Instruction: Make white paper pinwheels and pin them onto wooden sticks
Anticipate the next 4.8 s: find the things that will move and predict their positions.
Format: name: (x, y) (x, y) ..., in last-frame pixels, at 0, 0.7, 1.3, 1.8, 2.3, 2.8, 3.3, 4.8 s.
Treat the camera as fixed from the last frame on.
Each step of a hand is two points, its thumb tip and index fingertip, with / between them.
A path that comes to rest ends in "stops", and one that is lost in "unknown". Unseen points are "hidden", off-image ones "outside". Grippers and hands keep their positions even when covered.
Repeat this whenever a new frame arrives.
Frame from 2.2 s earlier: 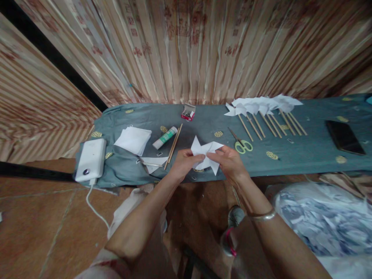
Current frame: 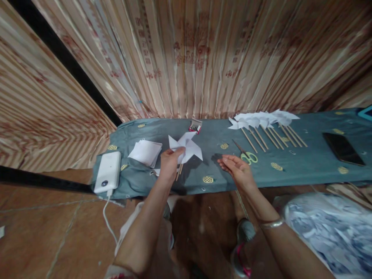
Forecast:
white paper pinwheel: (185, 147) (160, 144) (166, 143) (169, 143) (172, 143) (189, 148) (203, 150) (213, 155)
left hand: (188, 149)/(185, 150) (161, 143)/(158, 145) (166, 143)/(165, 145) (169, 143)/(168, 144) (172, 143)/(170, 144) (191, 149)/(188, 149) (204, 151)/(202, 151) (214, 156)/(212, 156)
right hand: (223, 159)/(222, 157) (203, 141)/(198, 139) (190, 128)/(190, 123) (191, 129)/(192, 124) (194, 123)/(193, 125) (218, 156)/(217, 158) (221, 160)/(217, 161) (217, 159)/(217, 161)

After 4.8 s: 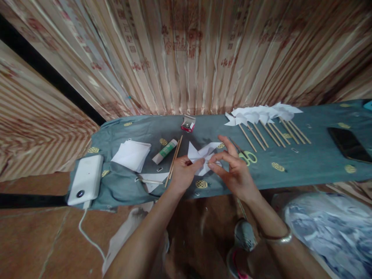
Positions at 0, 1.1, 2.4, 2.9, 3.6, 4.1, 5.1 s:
left hand: (206, 160)/(204, 160) (210, 162)/(205, 161) (213, 168)/(208, 163) stops
right hand: (209, 163)/(210, 165) (209, 164)/(210, 165) (209, 167)/(211, 168) (209, 166)/(214, 159) (209, 165)/(214, 148) (208, 165)/(214, 150) (207, 165)/(212, 153)

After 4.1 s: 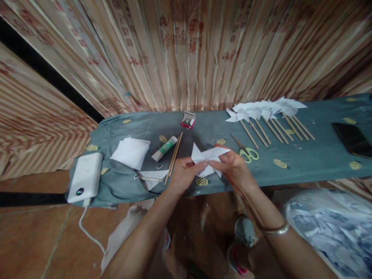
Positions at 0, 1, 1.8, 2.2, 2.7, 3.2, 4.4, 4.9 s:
white paper pinwheel: (208, 160) (207, 161) (207, 161) (208, 161) (208, 162) (209, 164) (213, 168) (215, 168)
left hand: (212, 163)/(207, 162) (212, 163)/(206, 163) (211, 163)/(206, 161) (212, 164)/(206, 161) (212, 165)/(207, 163) (214, 165)/(208, 162) (219, 169)/(211, 166) (222, 168)/(214, 166)
right hand: (209, 162)/(215, 146) (208, 162)/(213, 150) (208, 162)/(212, 150) (209, 162)/(214, 149) (209, 163)/(211, 151) (212, 165)/(211, 151) (215, 171)/(213, 156) (219, 169)/(215, 155)

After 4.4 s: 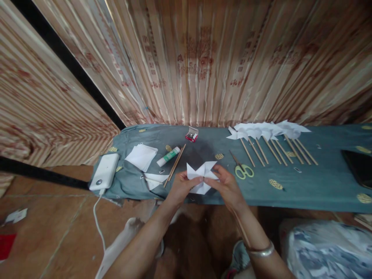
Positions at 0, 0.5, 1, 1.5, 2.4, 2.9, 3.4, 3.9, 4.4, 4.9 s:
white paper pinwheel: (203, 177) (205, 177) (206, 175) (208, 173) (221, 171) (220, 172) (223, 171) (220, 172) stops
wooden stick: (177, 163) (177, 163) (177, 163) (177, 163) (180, 157) (182, 155) (183, 154) (182, 157) (188, 160) (193, 163)
small metal thumbtack: (203, 178) (206, 179) (207, 176) (209, 174) (222, 171) (220, 172) (223, 171) (220, 172) stops
left hand: (206, 178)/(202, 175) (208, 177)/(205, 176) (209, 176)/(207, 174) (212, 174)/(209, 174) (177, 163)/(180, 160) (182, 163)/(185, 159) (181, 163)/(184, 160) (180, 164)/(185, 162) (183, 165)/(189, 163) (187, 171)/(194, 168)
right hand: (203, 179)/(205, 168) (207, 178)/(208, 167) (207, 174)/(209, 165) (210, 173)/(212, 165) (223, 170)/(225, 164) (221, 171)/(222, 165) (224, 171)/(224, 164) (222, 171)/(222, 165) stops

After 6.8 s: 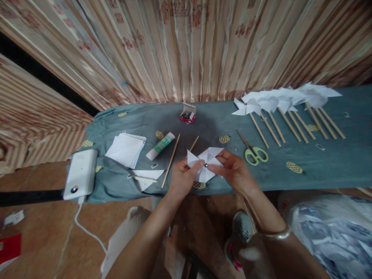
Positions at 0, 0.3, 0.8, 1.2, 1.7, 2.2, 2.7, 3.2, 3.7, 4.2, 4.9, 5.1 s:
white paper pinwheel: (206, 164) (205, 164) (202, 161) (201, 160) (201, 162) (200, 160) (201, 160) (201, 160) (199, 159) (198, 157) (204, 163) (203, 164)
left hand: (208, 161)/(204, 166) (206, 162)/(204, 167) (204, 157)/(202, 163) (202, 160)/(202, 163) (203, 159)/(202, 165) (202, 157)/(201, 162) (203, 162)/(201, 161) (203, 162)/(201, 161) (202, 161)/(201, 160) (199, 157)/(198, 157) (207, 161)/(204, 162) (207, 161)/(204, 162)
right hand: (208, 167)/(208, 155) (207, 167)/(208, 156) (206, 163)/(217, 150) (207, 167)/(202, 162) (206, 167)/(204, 168) (206, 167)/(204, 166) (207, 166)/(206, 166) (207, 166)/(206, 166) (208, 165)/(208, 166) (227, 157)/(223, 158) (218, 158)/(217, 155) (217, 162)/(211, 159)

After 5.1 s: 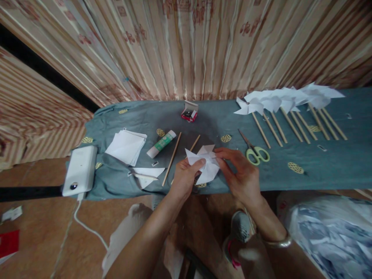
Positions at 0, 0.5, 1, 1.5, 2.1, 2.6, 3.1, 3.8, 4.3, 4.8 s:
white paper pinwheel: (205, 162) (204, 162) (204, 162) (204, 161) (210, 166) (210, 167) (211, 167) (206, 161) (212, 166) (213, 167)
left hand: (209, 159)/(206, 161) (208, 158)/(206, 161) (210, 161)/(207, 163) (207, 160)/(203, 162) (215, 168)/(210, 169) (213, 169)/(209, 170) (216, 168)/(209, 168) (208, 162)/(205, 161) (211, 168)/(214, 172) (217, 170)/(214, 168)
right hand: (219, 161)/(214, 157) (219, 164)/(210, 160) (218, 165)/(211, 161) (227, 155)/(228, 141) (211, 164)/(214, 149) (211, 164)/(213, 151) (212, 164)/(215, 151) (223, 156)/(219, 150) (218, 162)/(218, 163) (216, 163)/(218, 164)

